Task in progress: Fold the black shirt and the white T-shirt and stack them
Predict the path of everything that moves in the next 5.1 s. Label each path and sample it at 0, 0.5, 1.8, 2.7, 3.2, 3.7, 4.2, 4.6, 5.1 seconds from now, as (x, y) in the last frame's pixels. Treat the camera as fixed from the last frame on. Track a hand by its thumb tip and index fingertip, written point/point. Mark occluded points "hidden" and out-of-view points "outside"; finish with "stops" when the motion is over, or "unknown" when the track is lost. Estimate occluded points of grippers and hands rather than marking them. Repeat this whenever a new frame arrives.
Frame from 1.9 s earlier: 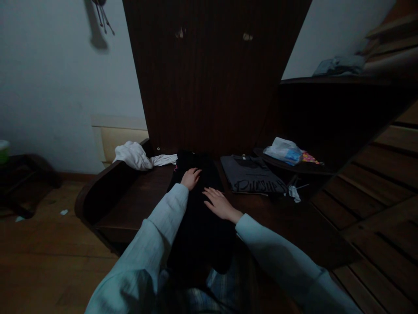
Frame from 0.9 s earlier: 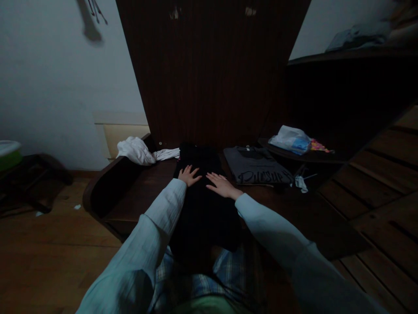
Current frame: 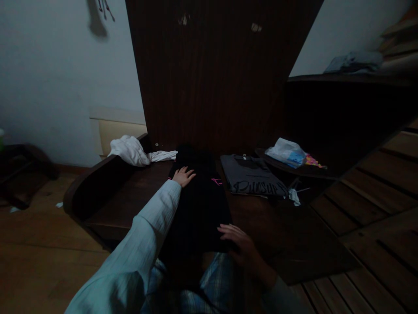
right hand: (228, 248)/(218, 241) (236, 249)/(226, 242) (210, 251)/(197, 245) (197, 261)/(187, 244) (196, 261)/(190, 259) (199, 260)/(192, 259) (216, 252)/(205, 244) (210, 256)/(202, 255) (229, 255)/(218, 243)

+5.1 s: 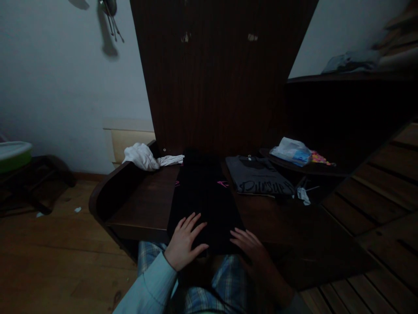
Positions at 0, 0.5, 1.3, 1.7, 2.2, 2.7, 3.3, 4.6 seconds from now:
left hand: (206, 246)/(208, 223) (176, 253)/(180, 237) (168, 245)/(178, 231) (181, 257)/(193, 238) (196, 257)/(205, 232) (194, 259)/(206, 231) (199, 265)/(212, 234) (207, 236)/(210, 229)
right hand: (239, 253)/(227, 241) (240, 249)/(235, 232) (244, 252)/(237, 238) (228, 256)/(216, 240) (220, 253)/(207, 244) (221, 252)/(206, 242) (216, 263)/(209, 254) (202, 192)/(204, 197)

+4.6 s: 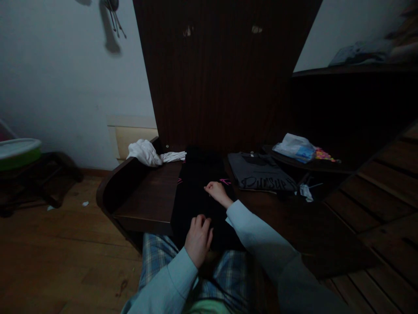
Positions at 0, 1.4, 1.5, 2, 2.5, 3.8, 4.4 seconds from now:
black shirt with pink lettering: (205, 200) (205, 200) (205, 200) (205, 200) (206, 198) (208, 197) (206, 188)
left hand: (209, 229)/(212, 222) (208, 225)/(209, 225) (208, 225)/(210, 225) (167, 240)/(168, 237) (177, 236)/(178, 234) (177, 209)/(180, 209) (182, 177)/(183, 176)
right hand: (205, 187)/(206, 192) (206, 178)/(207, 183) (205, 179)/(204, 183) (264, 229)/(263, 225) (247, 241)/(243, 241) (248, 212)/(249, 214) (236, 179)/(235, 179)

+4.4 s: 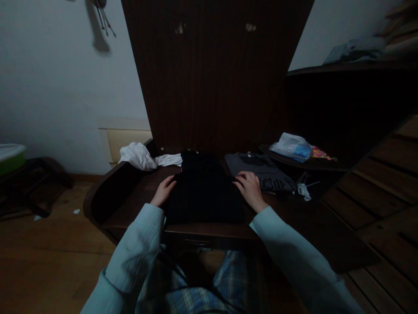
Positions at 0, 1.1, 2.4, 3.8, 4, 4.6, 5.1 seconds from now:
black shirt with pink lettering: (204, 192) (204, 189) (205, 201) (207, 205) (209, 205) (209, 211) (203, 211)
left hand: (178, 182)/(179, 180) (169, 208)/(163, 198) (167, 237)/(170, 236) (205, 194)/(210, 186) (207, 201)/(212, 194) (208, 212)/(214, 203) (208, 212)/(215, 204)
right hand: (234, 182)/(233, 181) (242, 207)/(242, 212) (248, 232)/(251, 236) (222, 192)/(212, 190) (221, 194)/(214, 193) (203, 164)/(204, 158) (196, 166)/(196, 162)

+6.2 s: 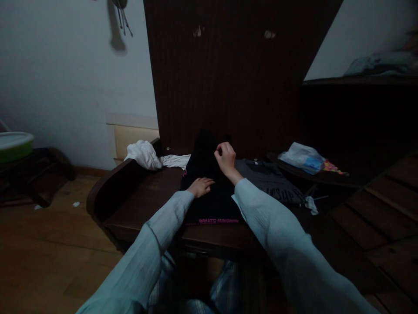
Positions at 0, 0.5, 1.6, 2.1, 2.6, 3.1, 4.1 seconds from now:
black shirt with pink lettering: (211, 186) (211, 195) (213, 197) (212, 198) (212, 200) (212, 201) (201, 213)
right hand: (219, 151)/(215, 151) (221, 215)/(218, 211) (247, 205)/(242, 203) (246, 212)/(248, 211) (248, 224)/(247, 224) (251, 228)/(252, 229) (231, 196)/(225, 191)

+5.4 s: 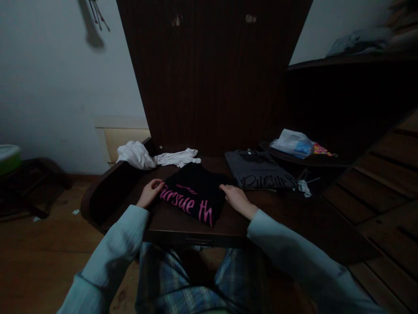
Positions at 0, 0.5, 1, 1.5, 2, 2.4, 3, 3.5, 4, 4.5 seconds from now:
left hand: (167, 183)/(164, 183) (160, 202)/(161, 205) (167, 204)/(163, 207) (169, 200)/(165, 197) (167, 196)/(159, 191) (160, 210)/(155, 202) (164, 220)/(154, 207) (159, 213)/(146, 198) (160, 220)/(154, 215) (158, 214)/(155, 213)
right hand: (228, 195)/(219, 191) (224, 189)/(226, 197) (220, 196)/(224, 197) (221, 201)/(222, 196) (221, 201)/(220, 196) (220, 199)/(224, 197) (231, 205)/(228, 204) (228, 206)/(227, 201) (229, 207)/(229, 202) (229, 203)/(230, 201)

